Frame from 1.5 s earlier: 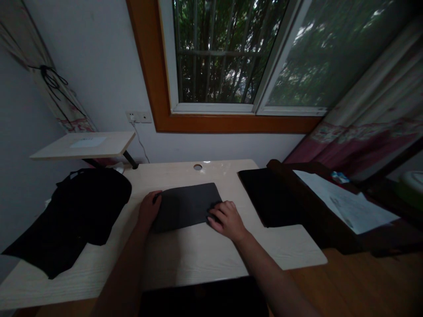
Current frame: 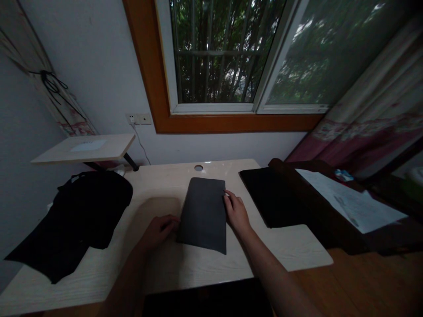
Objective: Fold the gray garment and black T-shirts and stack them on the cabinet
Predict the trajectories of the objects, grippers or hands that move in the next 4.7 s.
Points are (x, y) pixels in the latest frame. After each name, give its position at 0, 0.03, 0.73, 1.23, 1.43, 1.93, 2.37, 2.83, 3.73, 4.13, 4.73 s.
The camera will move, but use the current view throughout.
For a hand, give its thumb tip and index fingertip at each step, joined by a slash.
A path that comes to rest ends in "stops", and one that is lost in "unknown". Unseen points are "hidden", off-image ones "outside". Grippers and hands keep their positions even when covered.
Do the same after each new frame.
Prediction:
left hand: (176, 224)/(181, 224) (177, 226)/(182, 225) (171, 214)/(176, 206) (180, 205)/(182, 196) (180, 197)/(182, 189) stops
right hand: (226, 198)/(224, 191) (225, 198)/(224, 191) (210, 196)/(209, 186) (211, 214)/(211, 197) (216, 214)/(213, 200) (182, 214)/(184, 199) (195, 212)/(200, 197) (217, 205)/(217, 196) (192, 186)/(194, 177) (210, 184)/(209, 179) (208, 203)/(214, 201)

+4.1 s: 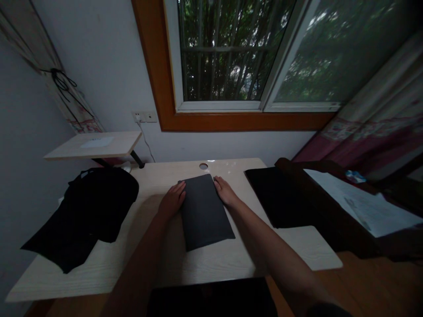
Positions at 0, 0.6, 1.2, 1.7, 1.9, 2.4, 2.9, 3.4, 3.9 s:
folded gray garment: (204, 210) (204, 210) (204, 210) (204, 210) (204, 210) (204, 211) (204, 227) stops
left hand: (185, 193)/(187, 184) (185, 193)/(187, 184) (185, 193)/(187, 184) (184, 194)/(186, 185) (183, 198)/(182, 187) (176, 198)/(172, 194) (185, 201)/(186, 199) (188, 202)/(182, 192) (185, 204)/(185, 195)
right hand: (215, 182)/(214, 178) (213, 201)/(219, 199) (217, 212)/(223, 198) (231, 215)/(231, 199) (229, 210)/(228, 198) (216, 207)/(217, 192) (217, 223)/(214, 205) (214, 209)/(215, 200) (213, 211)/(207, 208)

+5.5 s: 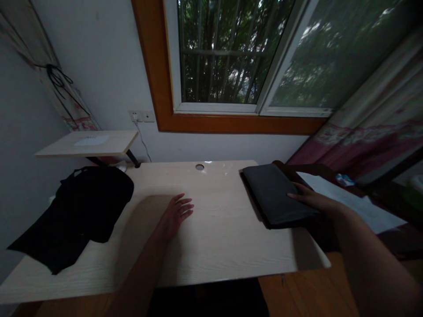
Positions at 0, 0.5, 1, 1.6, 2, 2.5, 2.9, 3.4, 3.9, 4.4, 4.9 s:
right hand: (289, 192)/(288, 184) (288, 193)/(287, 184) (289, 192)/(291, 182) (247, 176)/(246, 169) (249, 179)/(248, 172) (263, 199)/(259, 188) (263, 194)/(260, 184) (260, 175)/(262, 171) (264, 188)/(262, 181) (270, 211)/(266, 197) (267, 217)/(262, 215)

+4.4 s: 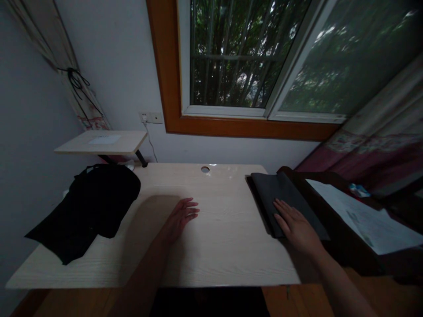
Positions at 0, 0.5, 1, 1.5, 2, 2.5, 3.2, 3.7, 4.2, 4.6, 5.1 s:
black T-shirt with yellow and white print: (114, 195) (114, 195) (114, 195) (114, 195) (114, 195) (113, 195) (136, 197) (192, 204) (199, 201) stops
left hand: (188, 209)/(191, 201) (188, 209)/(191, 201) (188, 209)/(190, 201) (187, 209)/(190, 201) (174, 204)/(175, 199) (109, 197)/(97, 188) (156, 206)/(156, 201) (203, 227)/(209, 222) (179, 216)/(183, 199) (179, 213)/(181, 204) (172, 204)/(174, 202)
right hand: (276, 217)/(272, 203) (274, 224)/(268, 221) (225, 204)/(221, 206) (222, 205)/(218, 204) (227, 201)/(222, 200) (226, 203)/(221, 201) (223, 204)/(219, 202) (221, 212)/(214, 202) (231, 200)/(227, 200) (231, 199)/(226, 195) (232, 205)/(227, 202)

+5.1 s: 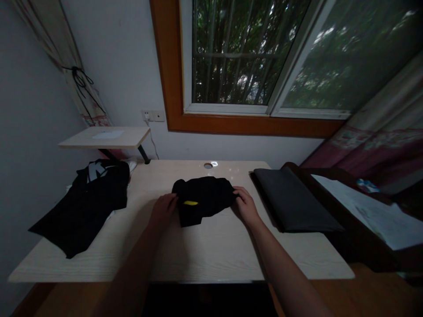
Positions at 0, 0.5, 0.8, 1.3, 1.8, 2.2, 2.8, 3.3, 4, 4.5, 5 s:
black T-shirt with yellow and white print: (204, 196) (195, 201) (193, 203) (198, 199) (216, 191) (196, 199) (194, 192) (192, 194) (193, 191) (196, 187) (199, 187)
left hand: (176, 198)/(178, 197) (165, 191)/(167, 190) (174, 196)/(169, 186) (177, 201)/(175, 182) (173, 199)/(179, 195) (153, 191)/(154, 188) (146, 191)/(145, 186) (141, 191)/(136, 184) (144, 193)/(142, 187) (148, 190)/(141, 186) (160, 196)/(164, 192)
right hand: (237, 199)/(232, 197) (229, 203)/(224, 205) (205, 216)/(201, 204) (212, 202)/(208, 198) (261, 190)/(259, 185) (240, 193)/(236, 184) (223, 193)/(220, 192) (244, 191)/(239, 183) (217, 200)/(212, 198) (245, 190)/(240, 183) (206, 209)/(197, 205)

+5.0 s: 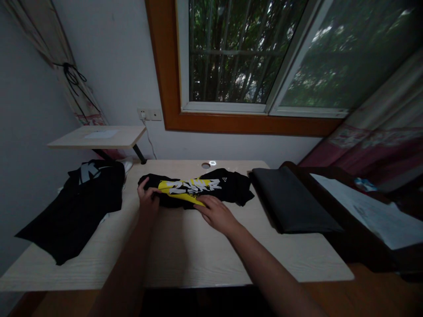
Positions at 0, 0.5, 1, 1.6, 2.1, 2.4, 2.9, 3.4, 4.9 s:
black T-shirt with yellow and white print: (196, 188) (200, 189) (201, 191) (205, 192) (207, 190) (208, 190) (207, 187) (206, 188) (198, 192)
left hand: (156, 197)/(160, 193) (167, 203)/(178, 194) (175, 200)/(180, 194) (169, 196)/(169, 187) (168, 194)/(164, 177) (169, 194)/(168, 180) (168, 193)/(166, 180) (168, 196)/(164, 179) (149, 188)/(152, 189)
right hand: (203, 211)/(194, 206) (223, 194)/(217, 191) (226, 190)/(223, 188) (229, 189)/(226, 190) (239, 188)/(239, 182) (243, 195)/(241, 189) (207, 206)/(202, 199) (237, 196)/(233, 193) (230, 193)/(228, 187)

